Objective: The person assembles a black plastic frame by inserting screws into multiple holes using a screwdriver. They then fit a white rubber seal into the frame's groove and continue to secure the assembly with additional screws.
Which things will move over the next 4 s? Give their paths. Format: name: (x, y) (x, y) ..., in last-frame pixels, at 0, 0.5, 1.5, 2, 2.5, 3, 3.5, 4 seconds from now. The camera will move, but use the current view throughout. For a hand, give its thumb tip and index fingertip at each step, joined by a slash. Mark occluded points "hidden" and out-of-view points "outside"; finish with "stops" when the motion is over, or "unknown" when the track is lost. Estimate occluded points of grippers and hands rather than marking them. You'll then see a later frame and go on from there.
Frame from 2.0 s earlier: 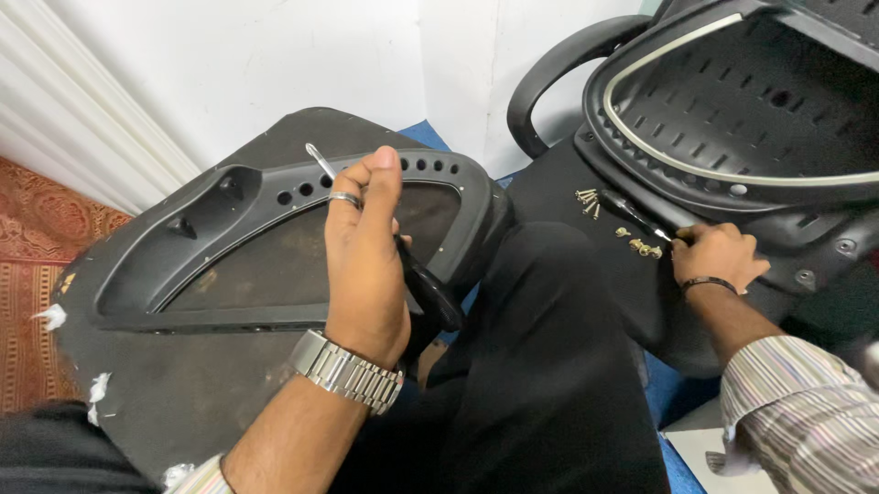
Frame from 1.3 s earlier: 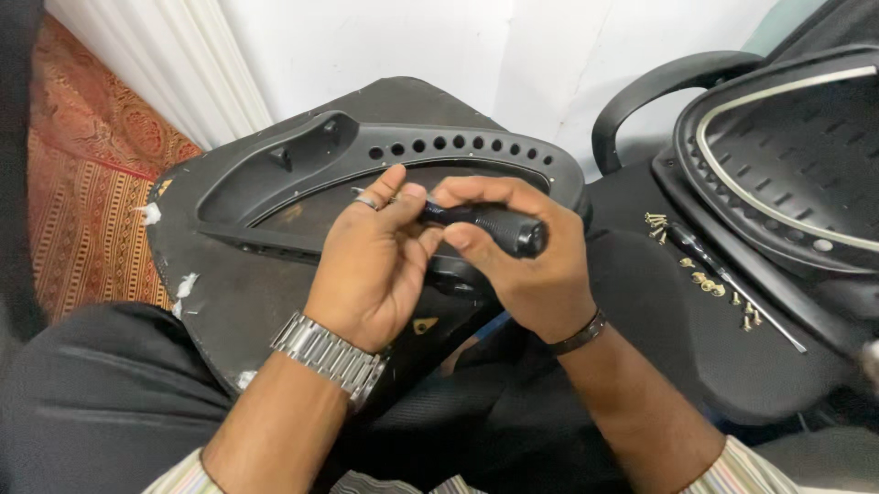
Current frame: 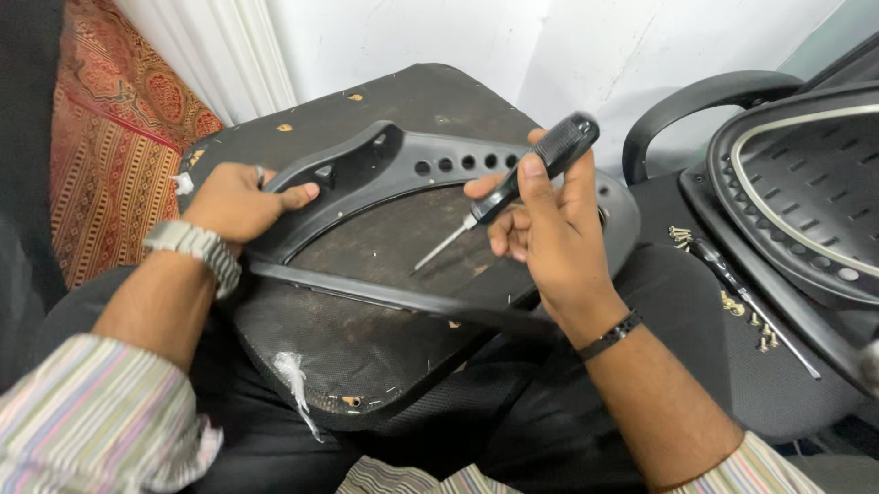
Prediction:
black plastic armrest frame: (442, 162) (390, 148) (374, 155) (369, 152) (360, 248) stops
black-handled screwdriver: (508, 189) (443, 162) (385, 150) (387, 155) (381, 154) (378, 154) (373, 150) (379, 156)
left hand: (306, 192)/(294, 201) (355, 260)/(328, 261) (357, 258)/(332, 264) (353, 194)/(322, 171) (389, 174)/(365, 149) (401, 185)/(377, 153) (392, 178)/(384, 131) (406, 183)/(383, 159)
right hand: (534, 155)/(529, 134) (441, 131)/(490, 69) (370, 147)/(391, 68) (375, 119)/(380, 66) (359, 130)/(351, 85) (357, 114)/(354, 56) (378, 110)/(357, 64) (365, 130)/(357, 81)

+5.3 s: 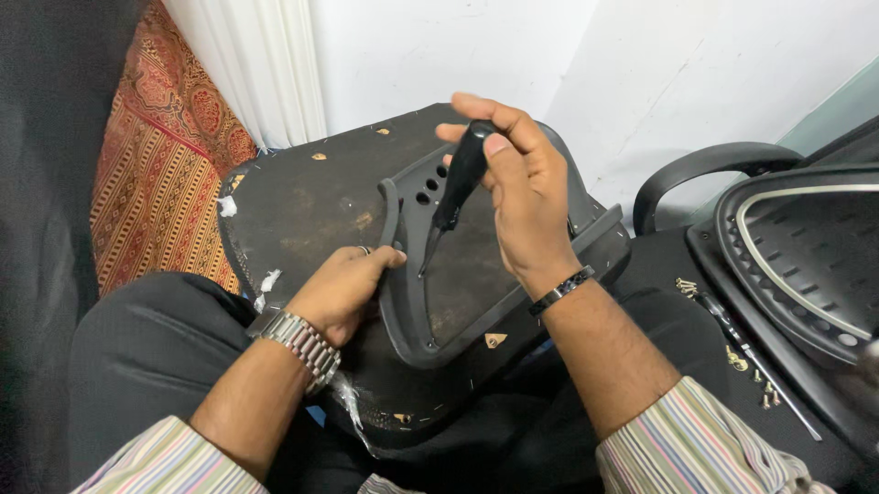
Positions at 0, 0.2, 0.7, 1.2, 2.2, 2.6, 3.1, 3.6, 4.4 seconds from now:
black-handled screwdriver: (455, 196) (458, 196) (465, 191) (476, 189) (572, 281) (566, 306) (538, 302) (491, 225) (535, 294)
small silver screw: (420, 276) (428, 277) (430, 276) (435, 280) (436, 285) (432, 286) stops
left hand: (400, 253)/(409, 270) (404, 259)/(415, 270) (401, 258)/(416, 267) (406, 260)/(419, 265) (400, 269)/(424, 277) stops
right hand: (493, 141)/(469, 107) (494, 134)/(472, 102) (500, 132)/(482, 98) (517, 129)/(505, 87) (442, 279)/(456, 277) (435, 287)/(453, 301) (442, 280)/(446, 274) (452, 229)/(441, 211) (435, 280)/(448, 262)

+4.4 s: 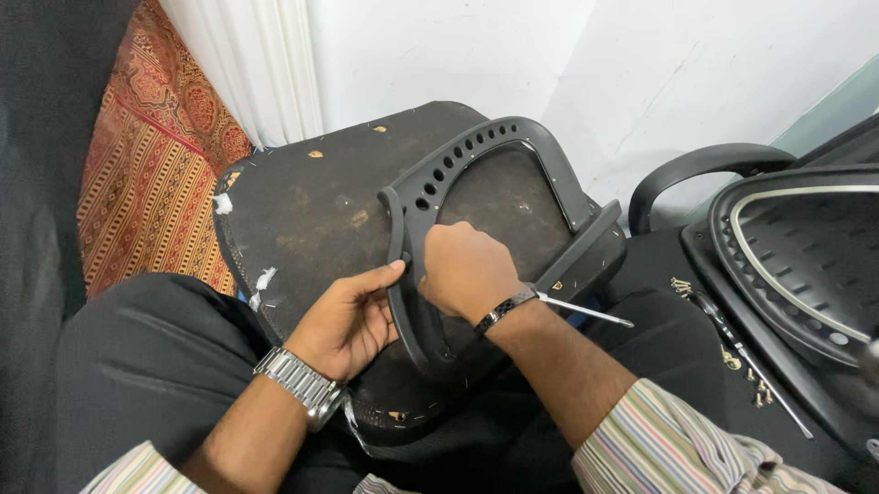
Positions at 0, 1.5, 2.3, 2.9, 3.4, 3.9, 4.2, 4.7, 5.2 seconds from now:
black plastic armrest frame: (429, 189) (428, 190) (397, 236) (385, 240) stops
black-handled screwdriver: (529, 292) (573, 226) (540, 305) (502, 179) (479, 196) (485, 190) (486, 190) (480, 190) (461, 185)
small silver screw: (422, 284) (474, 250) stops
left hand: (395, 266)/(415, 271) (395, 269)/(419, 277) (338, 244)/(386, 261) (399, 282)/(411, 277) stops
right hand: (429, 279)/(442, 261) (479, 229)/(483, 225) (479, 333)/(462, 301) (498, 144)/(499, 99) (491, 146)/(498, 119) (500, 138)/(511, 110) (502, 138)/(512, 109) (483, 142)/(507, 107) (472, 158)/(481, 91)

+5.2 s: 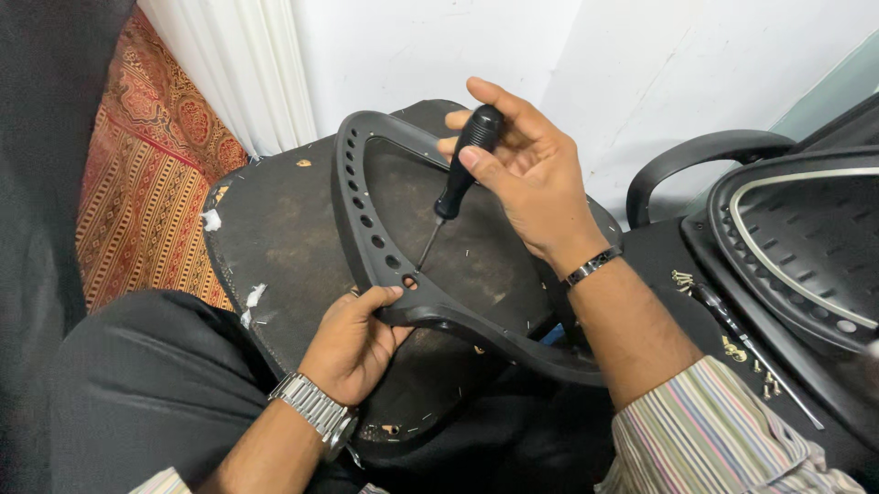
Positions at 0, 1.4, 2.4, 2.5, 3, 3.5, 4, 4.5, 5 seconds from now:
black-handled screwdriver: (456, 187) (466, 184) (478, 188) (473, 184) (462, 182) (466, 179) (491, 232) (484, 256) (536, 233)
small silver screw: (418, 269) (425, 268) (425, 270) (423, 269) (425, 268) (425, 270) (423, 269) (427, 267) (478, 244)
right hand: (466, 159)/(472, 90) (500, 113)/(492, 96) (500, 114)/(516, 91) (490, 113)/(495, 99) (496, 106)/(488, 82) (499, 110)/(495, 78) (431, 235)/(431, 241) (437, 258)/(444, 264) (479, 239)/(481, 245)

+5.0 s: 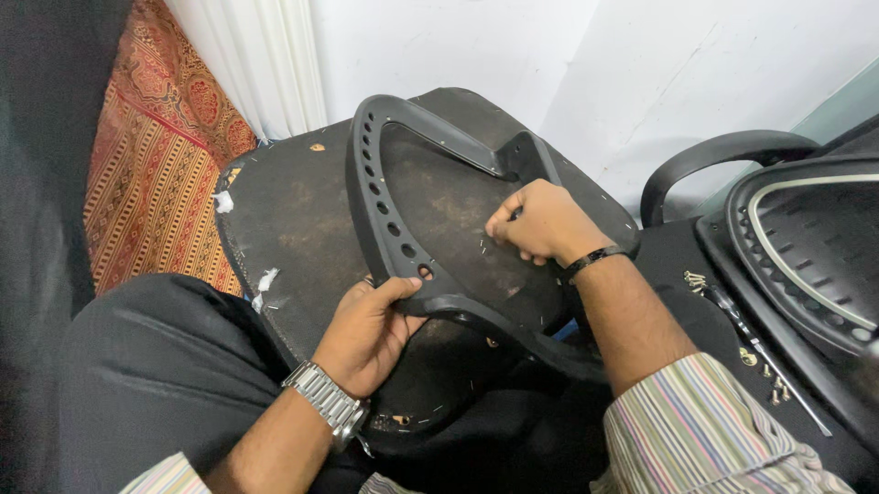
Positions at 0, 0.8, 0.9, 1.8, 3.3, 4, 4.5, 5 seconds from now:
black plastic armrest frame: (394, 232) (434, 281) (436, 282) (471, 287) (470, 293) stops
black-handled screwdriver: (547, 226) (563, 273) (565, 270) (445, 161) (426, 154) (430, 156) stops
left hand: (413, 278)/(424, 269) (353, 240)/(391, 250) (352, 242)/(376, 248) (361, 247)/(384, 251) (361, 250)/(380, 255) (369, 247)/(390, 250) (376, 257)/(391, 260) (372, 256)/(379, 261)
right hand: (488, 231)/(490, 237) (466, 331)/(459, 287) (470, 331)/(457, 275) (453, 84)/(470, 67) (436, 90)/(444, 41) (450, 72)/(453, 35) (469, 69)/(458, 48) (470, 64)/(464, 48)

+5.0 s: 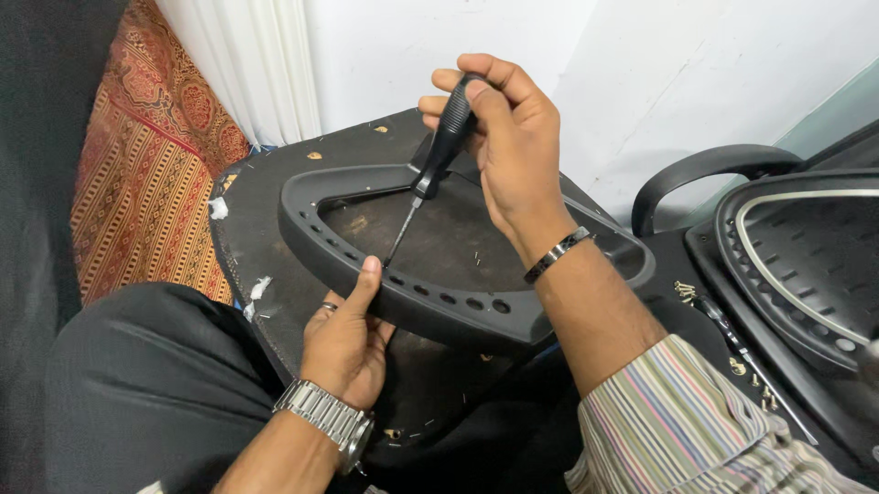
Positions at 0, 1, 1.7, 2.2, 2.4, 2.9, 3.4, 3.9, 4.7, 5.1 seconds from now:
black plastic armrest frame: (471, 305) (478, 306) (478, 307) (478, 308) (479, 307) (478, 311) (480, 324) stops
black-handled screwdriver: (433, 169) (428, 165) (435, 169) (441, 171) (438, 171) (489, 164) (534, 174) (582, 185) (585, 184) (607, 186)
small silver screw: (387, 263) (394, 265) (394, 268) (394, 269) (395, 267) (447, 261) (470, 261) (495, 264) (496, 255) (503, 242)
left hand: (369, 266)/(376, 271) (378, 267)/(386, 271) (376, 269)/(383, 275) (376, 267)/(387, 269) (376, 268)/(385, 271) (384, 275)/(391, 291) (442, 275)/(417, 266) (482, 259)/(481, 261) (496, 263)/(491, 270) (499, 245)/(505, 262)
right hand: (467, 81)/(462, 66) (457, 84)/(458, 52) (468, 75)/(456, 59) (492, 82)/(467, 59) (488, 86)/(470, 56) (539, 87)/(509, 55) (608, 100)/(584, 69) (675, 118)/(655, 89) (681, 126)/(661, 101) (719, 138)/(704, 116)

